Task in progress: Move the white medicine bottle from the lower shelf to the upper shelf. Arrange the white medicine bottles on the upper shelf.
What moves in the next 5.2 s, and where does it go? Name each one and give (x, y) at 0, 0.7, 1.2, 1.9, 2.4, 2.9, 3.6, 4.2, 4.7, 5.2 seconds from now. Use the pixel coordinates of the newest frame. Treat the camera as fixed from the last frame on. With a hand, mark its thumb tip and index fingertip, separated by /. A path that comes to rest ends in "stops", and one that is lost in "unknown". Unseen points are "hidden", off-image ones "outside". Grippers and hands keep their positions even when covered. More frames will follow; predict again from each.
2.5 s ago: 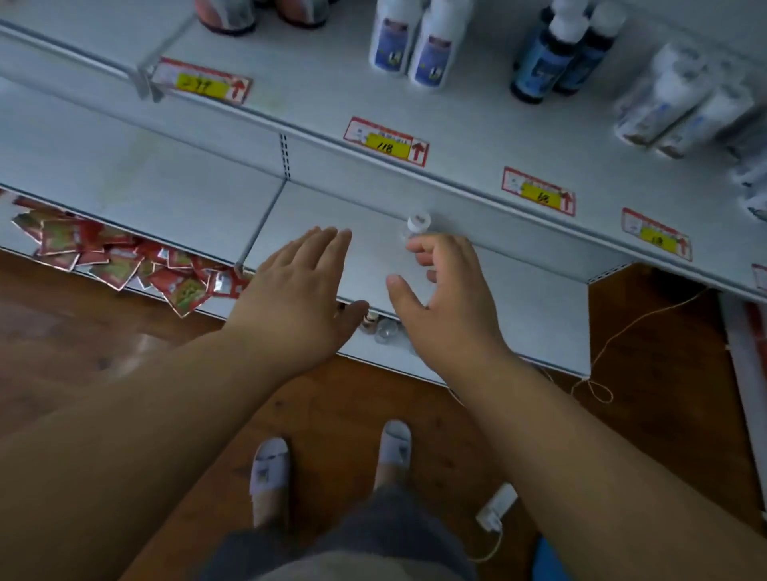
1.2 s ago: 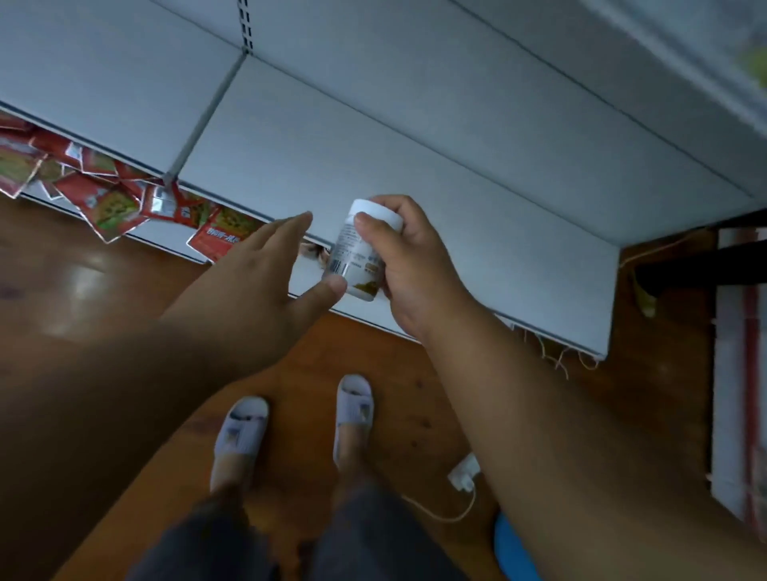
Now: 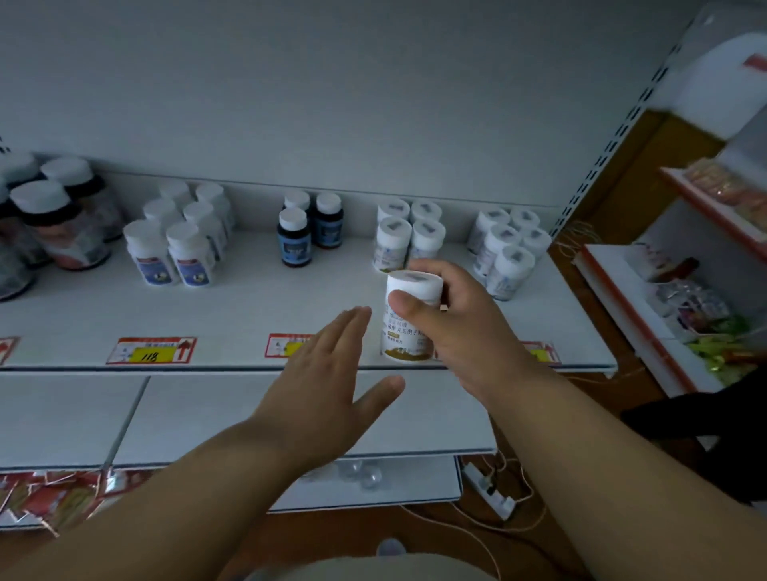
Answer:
white medicine bottle with gold-trimmed label: (410, 316) (395, 260) stops
left hand: (402, 379)/(368, 298) (395, 297)/(373, 259) (402, 298)/(371, 254) (523, 271)/(493, 257) (503, 231)/(501, 223) (506, 229)/(506, 218) (498, 281)/(496, 266) (500, 276)/(485, 267) (453, 306)/(437, 286) (376, 209)/(364, 228)
right hand: (391, 295)/(402, 268) (381, 269)/(405, 241) (408, 270)/(430, 249) (565, 253)/(563, 250) (530, 231)/(524, 221) (532, 230)/(523, 220) (509, 284)/(519, 268) (509, 282)/(517, 267) (471, 300)/(476, 289) (459, 210)/(445, 221)

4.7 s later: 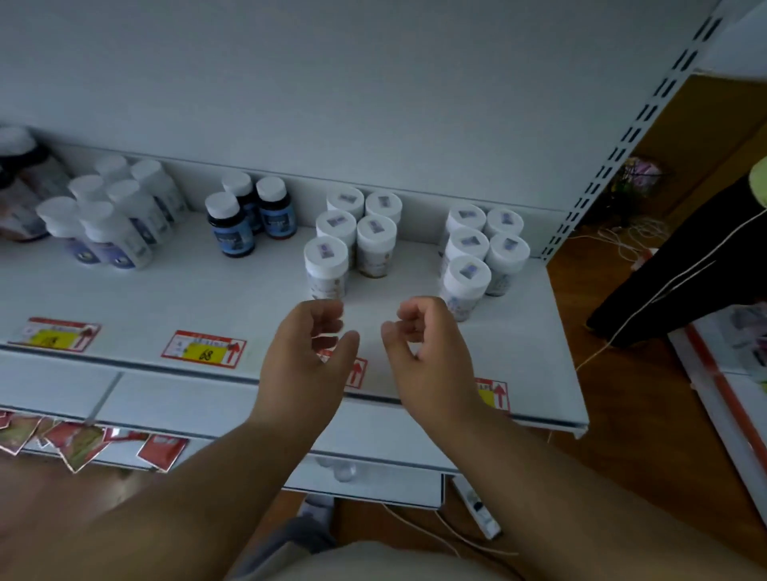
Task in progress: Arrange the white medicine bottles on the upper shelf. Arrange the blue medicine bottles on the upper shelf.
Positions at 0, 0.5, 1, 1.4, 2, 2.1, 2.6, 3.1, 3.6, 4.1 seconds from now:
left hand: (353, 331)/(339, 304) (303, 201)/(311, 219) (327, 212)/(342, 205) (310, 207)/(326, 221) (293, 280)/(298, 264) (294, 287)/(295, 268) (311, 280)/(304, 267) (271, 293)/(262, 278) (206, 264)/(192, 237) (245, 234)/(239, 191)
right hand: (383, 325)/(396, 311) (406, 208)/(388, 221) (396, 202)/(391, 206) (411, 205)/(409, 211) (319, 283)/(340, 261) (320, 285)/(338, 264) (331, 285)/(348, 263) (298, 307)/(311, 297) (229, 247)/(248, 235) (267, 222)/(286, 211)

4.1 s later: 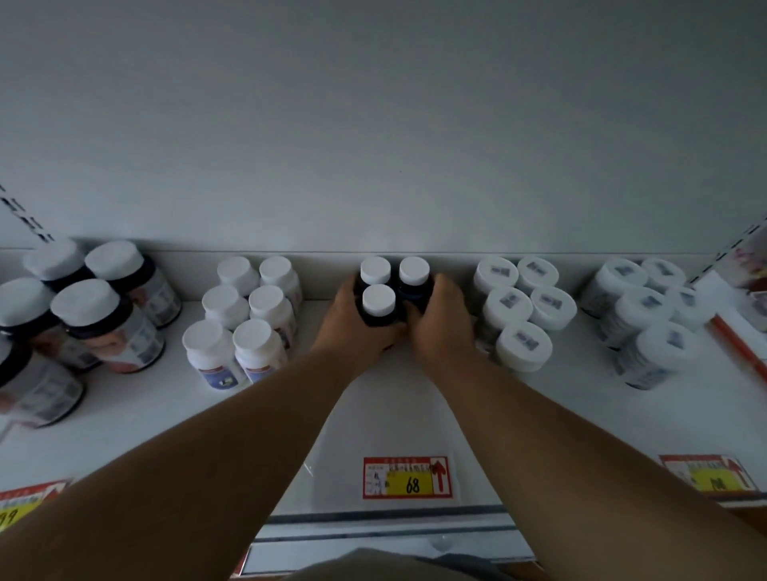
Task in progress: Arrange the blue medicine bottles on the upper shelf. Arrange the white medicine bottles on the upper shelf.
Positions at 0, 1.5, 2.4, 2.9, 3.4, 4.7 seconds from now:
white medicine bottle with blue label: (213, 356) (213, 356) (213, 356) (213, 356) (231, 355) (226, 351)
left hand: (408, 330)/(379, 280) (378, 337)/(361, 309) (254, 424)/(240, 397) (168, 330)/(180, 313) (209, 290)/(233, 297) (218, 382)/(201, 347)
right hand: (407, 307)/(423, 291) (380, 334)/(396, 320) (283, 365)/(297, 348) (297, 309)/(318, 294) (273, 268)/(267, 288) (247, 379)/(280, 333)

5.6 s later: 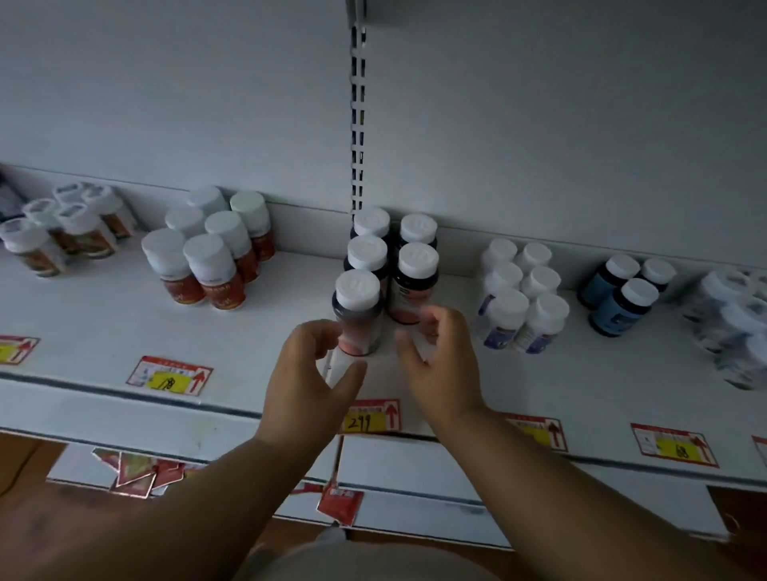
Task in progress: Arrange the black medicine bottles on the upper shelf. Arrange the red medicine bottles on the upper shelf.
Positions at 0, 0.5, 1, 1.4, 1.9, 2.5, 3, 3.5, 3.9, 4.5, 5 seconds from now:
red medicine bottle with white cap: (174, 267) (174, 267) (174, 267) (174, 267) (174, 267) (174, 267) (174, 267) (174, 267) (182, 265) (190, 266) (189, 267)
left hand: (367, 364)/(343, 332) (353, 246)/(364, 235) (350, 252)/(363, 239) (330, 320)/(334, 292) (351, 335)/(341, 301) (219, 395)/(202, 356) (118, 302)/(122, 280) (140, 220)/(168, 218) (167, 211)/(198, 214) (172, 206)/(214, 224) (174, 208)/(208, 217)
right hand: (396, 334)/(417, 313) (387, 278)/(407, 249) (393, 275)/(406, 243) (403, 321)/(427, 306) (352, 336)/(381, 319) (246, 364)/(265, 339) (203, 289)/(231, 277) (275, 222)/(292, 236) (249, 209)/(241, 222) (263, 214)/(231, 216) (263, 210)/(232, 211)

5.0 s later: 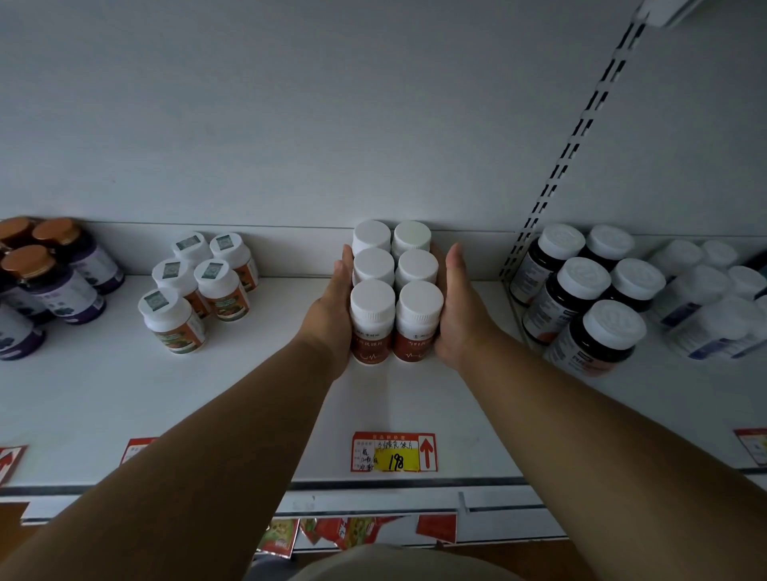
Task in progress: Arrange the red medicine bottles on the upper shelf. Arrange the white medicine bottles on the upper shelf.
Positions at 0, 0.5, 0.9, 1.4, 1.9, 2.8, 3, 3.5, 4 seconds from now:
left hand: (347, 256)/(378, 259) (362, 356)/(337, 311) (380, 348)/(354, 317) (398, 347)/(383, 293) (390, 351)/(374, 296) (118, 425)/(102, 350) (128, 391)/(105, 327) (190, 343)/(181, 276) (186, 342)/(188, 274)
right hand: (450, 244)/(403, 249) (401, 337)/(429, 301) (399, 345)/(426, 316) (391, 344)/(414, 292) (392, 345)/(414, 293) (146, 395)/(216, 334) (154, 356)/(211, 303) (197, 309)/(224, 270) (208, 300)/(215, 268)

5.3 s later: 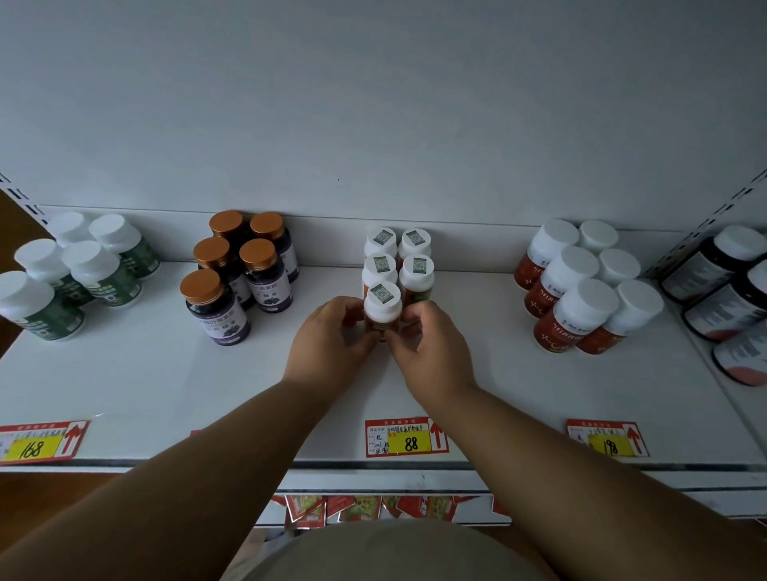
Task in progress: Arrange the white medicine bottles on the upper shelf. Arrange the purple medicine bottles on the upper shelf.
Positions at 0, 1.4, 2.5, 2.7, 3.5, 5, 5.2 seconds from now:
purple medicine bottle with orange cap: (216, 308) (225, 302) (220, 305) (224, 303) (226, 306) (203, 304) (196, 305)
left hand: (377, 334)/(366, 305) (240, 339)/(198, 254) (226, 336)/(220, 279) (229, 331)/(218, 279) (213, 290)/(213, 242) (190, 324)/(196, 300) (129, 356)/(135, 330)
right hand: (386, 330)/(400, 319) (230, 300)/(255, 253) (217, 330)/(234, 302) (217, 325)/(235, 300) (243, 297)/(252, 253) (208, 329)/(237, 321) (165, 345)/(187, 344)

